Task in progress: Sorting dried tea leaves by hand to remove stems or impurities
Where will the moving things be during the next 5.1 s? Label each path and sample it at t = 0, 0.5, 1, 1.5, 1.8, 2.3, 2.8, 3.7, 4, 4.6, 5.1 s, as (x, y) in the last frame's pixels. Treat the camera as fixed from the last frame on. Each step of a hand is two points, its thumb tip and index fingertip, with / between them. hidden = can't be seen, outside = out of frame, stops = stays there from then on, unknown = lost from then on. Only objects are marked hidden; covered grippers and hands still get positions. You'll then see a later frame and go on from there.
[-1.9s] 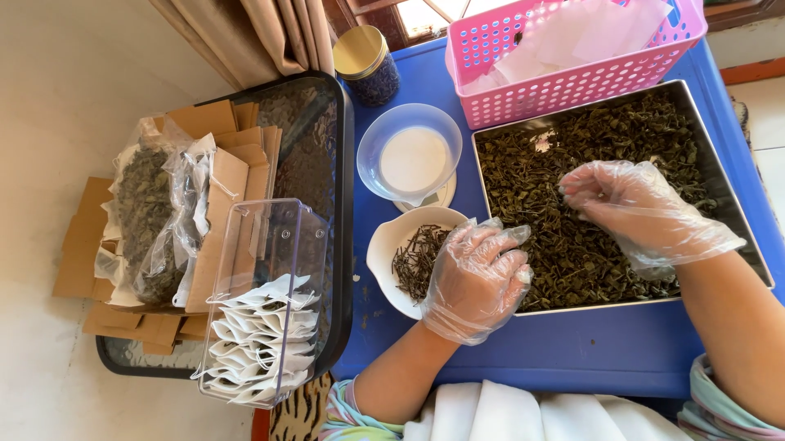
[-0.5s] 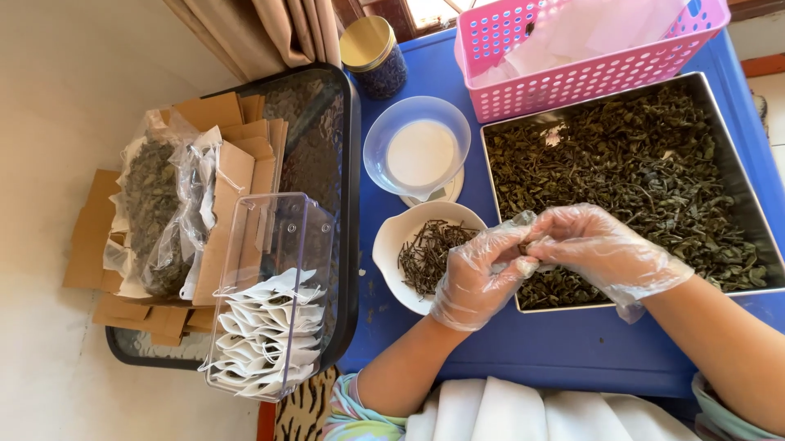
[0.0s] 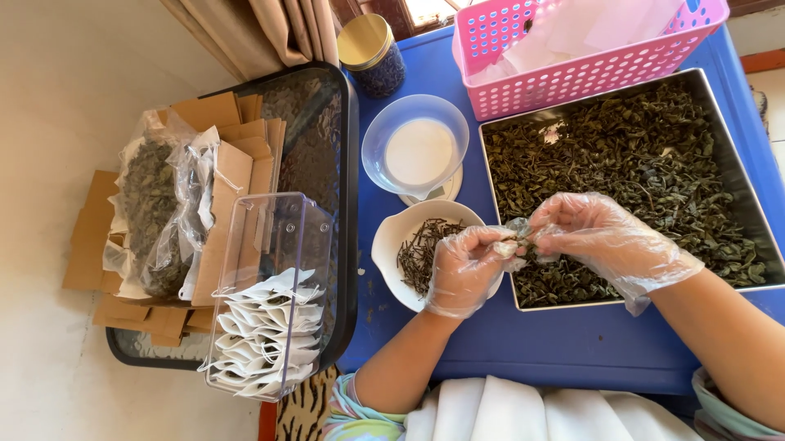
dried tea sprig: (522, 243) (520, 234) (521, 242) (488, 235) hidden hidden hidden hidden hidden hidden hidden
dried tea sprig: hidden hidden hidden hidden hidden hidden hidden (534, 238) (538, 228) (543, 222) (545, 219)
left hand: (513, 246)/(511, 237) (507, 243)/(499, 239) (508, 244)/(504, 239) (476, 233)/(474, 233) (436, 238)/(438, 242) (456, 239)/(459, 217) (470, 235)/(476, 224) (515, 250)/(522, 242) (520, 250)/(522, 237) (529, 255)/(539, 230) (535, 261)/(556, 237)
right hand: (537, 243)/(532, 230) (539, 238)/(531, 225) (535, 247)/(529, 243) (560, 224)/(557, 224) (636, 168)/(619, 154) (577, 225)/(569, 216) (554, 243)/(538, 234) (541, 240)/(539, 232) (550, 231)/(544, 224) (553, 224)/(545, 221) (556, 223)/(554, 215)

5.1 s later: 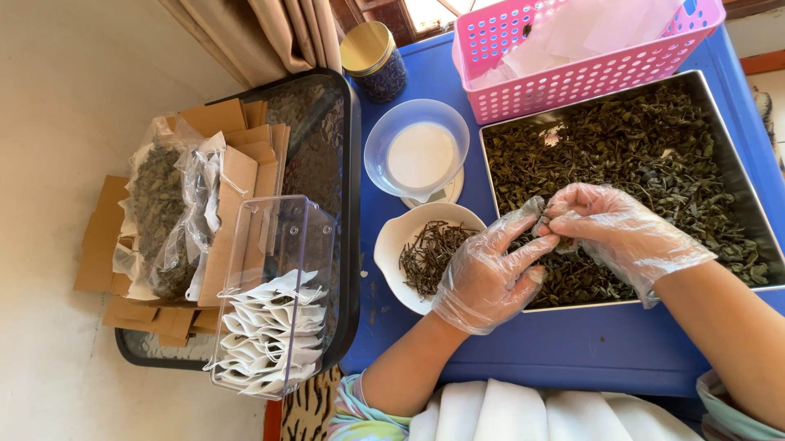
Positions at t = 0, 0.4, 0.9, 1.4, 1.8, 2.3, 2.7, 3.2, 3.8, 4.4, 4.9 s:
left hand: (534, 262)/(553, 238) (544, 271)/(551, 257) (571, 307)/(568, 298) (572, 315)/(592, 297) (597, 323)/(577, 289) (632, 309)/(593, 279) (616, 309)/(592, 307) (605, 311)/(586, 309) (602, 313)/(584, 312) (608, 314)/(586, 302) (611, 316)/(591, 298)
right hand: (555, 225)/(552, 217) (561, 209)/(562, 197) (476, 246)/(451, 229) (645, 134)/(626, 128) (649, 169)/(645, 151) (615, 209)/(604, 172) (661, 143)/(650, 128) (675, 150)/(653, 135) (677, 130)/(673, 131) (614, 155)/(610, 166) (626, 148)/(643, 171)

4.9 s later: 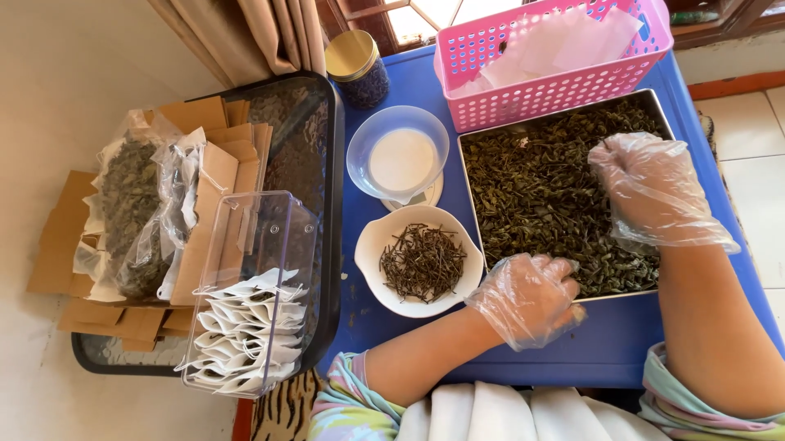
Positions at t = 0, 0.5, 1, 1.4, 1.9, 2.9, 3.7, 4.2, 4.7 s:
left hand: (580, 312)/(561, 296) (582, 311)/(561, 296) (582, 312)/(562, 297) (580, 313)/(564, 297) (578, 296)/(563, 284) (573, 284)/(567, 248) (569, 277)/(558, 271) stops
right hand: (592, 154)/(607, 177) (581, 190)/(562, 185) (574, 200)/(554, 162) (582, 239)/(551, 171) (576, 190)/(562, 195) (599, 161)/(581, 170) (590, 222)/(576, 215) (583, 195)/(582, 205) (569, 198)/(561, 193)

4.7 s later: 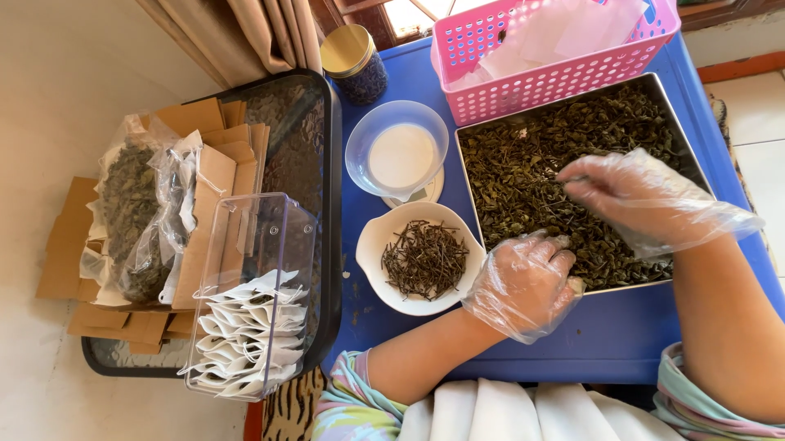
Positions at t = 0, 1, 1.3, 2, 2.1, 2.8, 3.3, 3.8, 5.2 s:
dried tea sprig: hidden hidden hidden (556, 189) (554, 194) (535, 215) (527, 219) hidden hidden
left hand: (574, 273)/(564, 264) (574, 276)/(563, 264) (573, 275)/(562, 266) (565, 270)/(564, 258) (556, 258)/(550, 228) (534, 221)/(533, 219) (529, 222)/(525, 225) (581, 286)/(586, 272) (583, 310)/(588, 285)
right hand: (570, 191)/(563, 186) (549, 208)/(570, 221) (542, 208)/(560, 215) (562, 190)/(561, 186) (562, 197)/(559, 193) (549, 195)/(561, 211) (538, 227)/(545, 238) (549, 179)/(553, 193) (569, 167)/(559, 156)

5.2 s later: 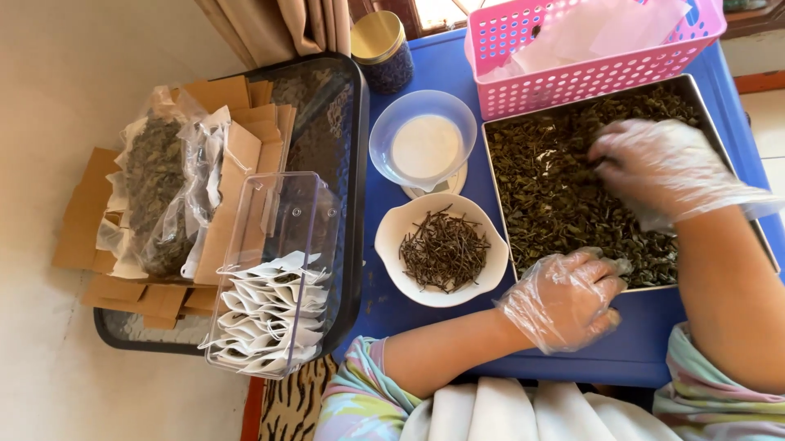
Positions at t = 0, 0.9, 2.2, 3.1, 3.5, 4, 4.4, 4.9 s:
clump of dried tea leaves: hidden (566, 193) (596, 188) hidden hidden hidden hidden hidden
left hand: (610, 312)/(616, 288) (634, 327)/(636, 324) (607, 309)/(617, 309) (611, 310)/(616, 311) (615, 310)/(626, 299) (604, 300)/(606, 293) (605, 302)/(602, 296) (587, 309)/(580, 308)
right hand: (602, 168)/(591, 156) (583, 196)/(568, 177) (643, 177)/(614, 157) (576, 207)/(568, 197) (653, 162)/(658, 161) (682, 200)/(695, 221) (623, 204)/(613, 200) (651, 171)/(645, 174)

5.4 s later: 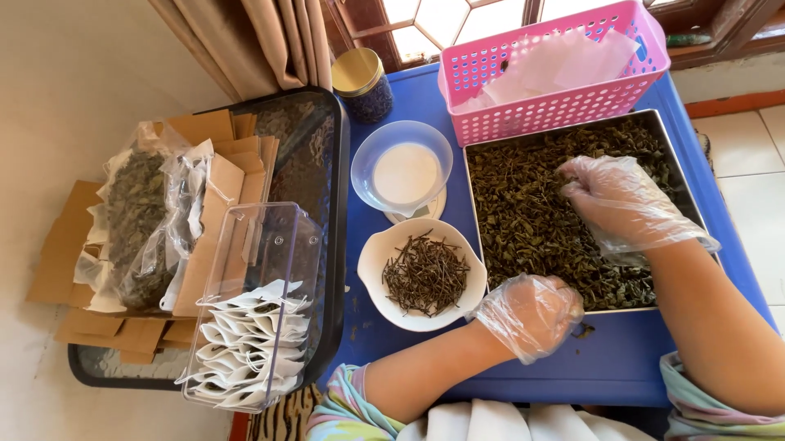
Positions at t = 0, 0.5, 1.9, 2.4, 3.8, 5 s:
thin tea stem: hidden hidden (563, 186) (505, 210) hidden hidden
left hand: (573, 318)/(562, 327) (567, 320)/(569, 316) (563, 325)/(564, 321) (572, 321)/(572, 308) (562, 335)/(571, 327) (546, 205)/(547, 187)
right hand: (568, 192)/(559, 179) (549, 211)/(557, 208) (573, 199)/(564, 197) (513, 221)/(501, 212) (560, 210)/(541, 189) (562, 199)/(559, 186)

